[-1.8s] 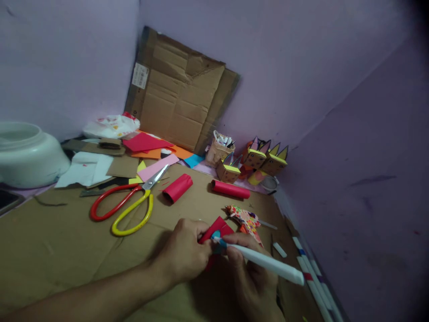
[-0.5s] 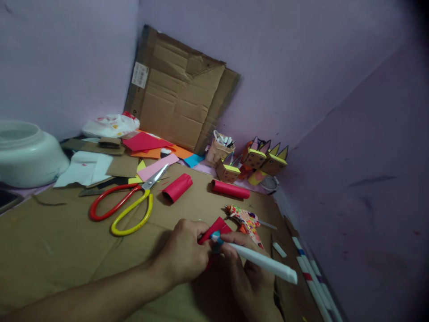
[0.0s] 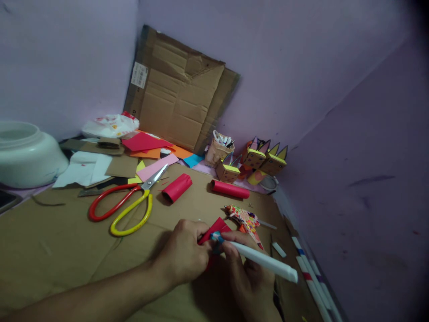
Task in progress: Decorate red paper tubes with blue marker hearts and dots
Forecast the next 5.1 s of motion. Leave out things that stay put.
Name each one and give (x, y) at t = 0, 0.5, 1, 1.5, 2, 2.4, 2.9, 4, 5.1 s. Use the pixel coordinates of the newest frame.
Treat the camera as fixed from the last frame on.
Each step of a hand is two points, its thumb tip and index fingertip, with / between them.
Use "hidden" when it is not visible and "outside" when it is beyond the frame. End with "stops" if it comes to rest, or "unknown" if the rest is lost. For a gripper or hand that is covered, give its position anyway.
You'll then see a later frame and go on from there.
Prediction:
white marker with blue tip: (256, 257) (258, 255) (260, 253) (265, 252) (250, 247) (257, 246) (243, 251) (241, 312) (235, 314)
flattened red paper tube: (212, 235) (213, 235) (212, 236) (213, 236) (217, 235) (222, 241) (211, 259) (201, 261) (201, 260)
blue paper heart: (215, 237) (215, 238) (216, 239) (216, 239) (218, 232) (225, 237) (213, 255) (207, 257) (206, 257)
left hand: (215, 242)/(209, 251) (215, 245)/(210, 253) (216, 242)/(215, 253) (217, 240)/(218, 249) (223, 232)/(214, 238) (234, 242)/(220, 242) (217, 256)/(208, 250) (205, 255)/(202, 255) (204, 254)/(203, 253)
right hand: (227, 243)/(221, 240) (228, 242)/(222, 238) (231, 240)/(226, 235) (236, 240)/(231, 235) (223, 238)/(231, 221) (227, 241)/(233, 226) (217, 258)/(222, 236) (209, 283)/(206, 280) (206, 282)/(201, 280)

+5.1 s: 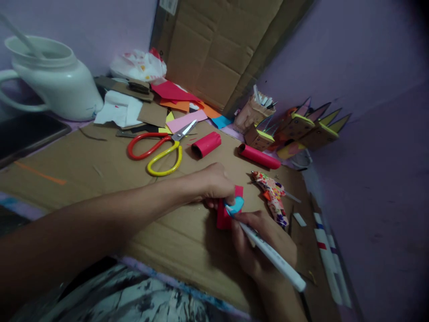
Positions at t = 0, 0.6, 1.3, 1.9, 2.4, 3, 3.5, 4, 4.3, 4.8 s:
white marker with blue tip: (267, 250) (275, 251) (265, 248) (269, 250) (273, 247) (273, 245) (275, 242) (293, 243) (282, 243) (278, 241)
right hand: (236, 223)/(233, 220) (243, 224)/(239, 223) (235, 222)/(233, 220) (238, 222)/(235, 223) (241, 222)/(237, 224) (243, 224)/(241, 227) (246, 223)/(243, 227) (259, 223)/(255, 227) (253, 225)/(247, 230) (250, 225)/(245, 230)

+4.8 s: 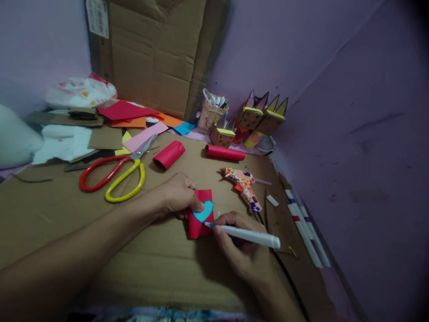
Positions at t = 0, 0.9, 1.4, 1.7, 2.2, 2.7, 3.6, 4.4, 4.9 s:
white marker with blue tip: (243, 233) (248, 225) (250, 222) (260, 216) (246, 220) (246, 221) (261, 226) (257, 225) (257, 227)
flattened red paper tube: (200, 214) (201, 214) (201, 215) (204, 214) (213, 222) (213, 217) (206, 220) (205, 219) (204, 215)
blue paper heart: (204, 212) (204, 213) (204, 213) (206, 211) (214, 222) (211, 217) (206, 219) (205, 218) (205, 214)
left hand: (202, 208)/(199, 206) (207, 210)/(204, 209) (209, 211)/(203, 210) (209, 210)/(203, 207) (219, 221)/(211, 217) (230, 215)/(219, 205) (219, 218)/(209, 209) (218, 215)/(209, 208) (220, 213)/(206, 204)
right hand: (216, 226)/(213, 232) (222, 217)/(219, 222) (225, 214)/(222, 219) (235, 207)/(234, 198) (221, 222)/(230, 205) (219, 215)/(231, 204) (236, 213)/(229, 216) (234, 214)/(227, 217) (235, 214)/(229, 221)

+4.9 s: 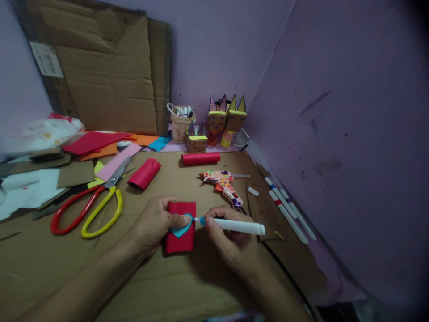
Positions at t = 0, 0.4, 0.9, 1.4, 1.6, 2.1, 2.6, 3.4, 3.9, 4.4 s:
white marker with blue tip: (230, 225) (229, 225) (226, 227) (246, 213) (221, 217) (227, 212) (230, 213) (232, 213) (175, 195) (256, 164)
flattened red paper tube: (180, 227) (180, 227) (180, 227) (180, 222) (180, 217) (199, 201) (200, 201) (187, 196) (144, 167) (152, 169)
blue paper heart: (182, 226) (181, 226) (181, 225) (180, 221) (180, 217) (171, 204) (159, 203) (162, 203) (163, 204) (245, 170)
left hand: (195, 222)/(182, 216) (196, 219)/(181, 216) (197, 220)/(181, 215) (195, 215)/(183, 210) (194, 212)/(183, 203) (182, 192)/(177, 190) (175, 190)/(169, 185) (191, 215)/(188, 204) (152, 184)/(150, 178) (161, 187)/(157, 181)
right hand: (207, 219)/(204, 226) (206, 220)/(204, 228) (203, 222)/(200, 231) (221, 204)/(214, 202) (197, 220)/(202, 204) (203, 215)/(215, 199) (206, 215)/(216, 199) (207, 210)/(216, 195) (174, 207)/(167, 191) (246, 172)/(244, 164)

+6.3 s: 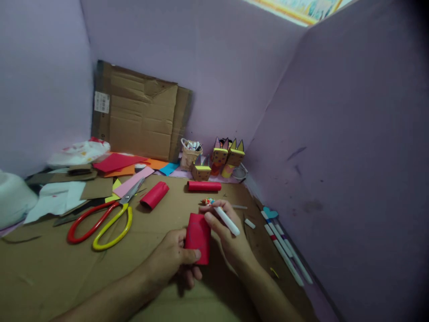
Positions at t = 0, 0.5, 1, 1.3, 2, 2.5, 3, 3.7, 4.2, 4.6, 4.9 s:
white marker with blue tip: (225, 217) (230, 225) (231, 233) (230, 227) (222, 226) (223, 224) (223, 225) (221, 223) (221, 223) (220, 226) (223, 224)
flattened red paper tube: (198, 239) (191, 230) (191, 233) (193, 235) (197, 245) stops
left hand: (208, 252)/(202, 248) (202, 244)/(200, 236) (203, 249)/(199, 238) (202, 253)/(199, 242) (209, 259)/(203, 252) (210, 261)/(204, 253) (210, 261)/(202, 249) (210, 261)/(203, 252) (213, 259)/(203, 249) (213, 260)/(205, 250) (209, 254)/(203, 253)
right hand: (209, 213)/(214, 206) (215, 215)/(209, 223) (218, 223)/(214, 228) (217, 219)/(215, 220) (207, 226)/(211, 213) (208, 227)/(211, 213) (208, 226)/(212, 213) (206, 226)/(210, 213) (206, 225)/(209, 214) (204, 230)/(208, 215) (210, 221)/(212, 211)

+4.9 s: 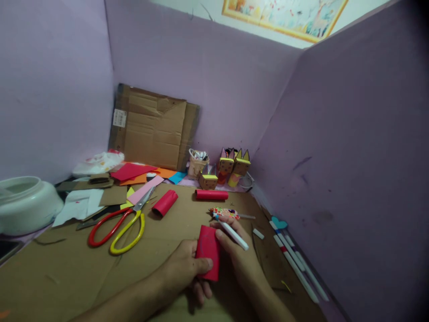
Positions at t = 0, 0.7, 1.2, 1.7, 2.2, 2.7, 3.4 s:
white marker with blue tip: (232, 232) (243, 240) (237, 242) (236, 243) (236, 231) (239, 228) (251, 234)
left hand: (220, 261)/(213, 260) (218, 256)/(211, 255) (221, 262)/(214, 256) (221, 262)/(215, 257) (222, 270)/(215, 267) (222, 271)/(215, 268) (222, 265)/(212, 263)
right hand: (219, 228)/(221, 218) (230, 231)/(230, 238) (225, 236)/(223, 242) (225, 234)/(222, 243) (220, 232)/(224, 220) (221, 231)/(228, 218) (233, 227)/(243, 227)

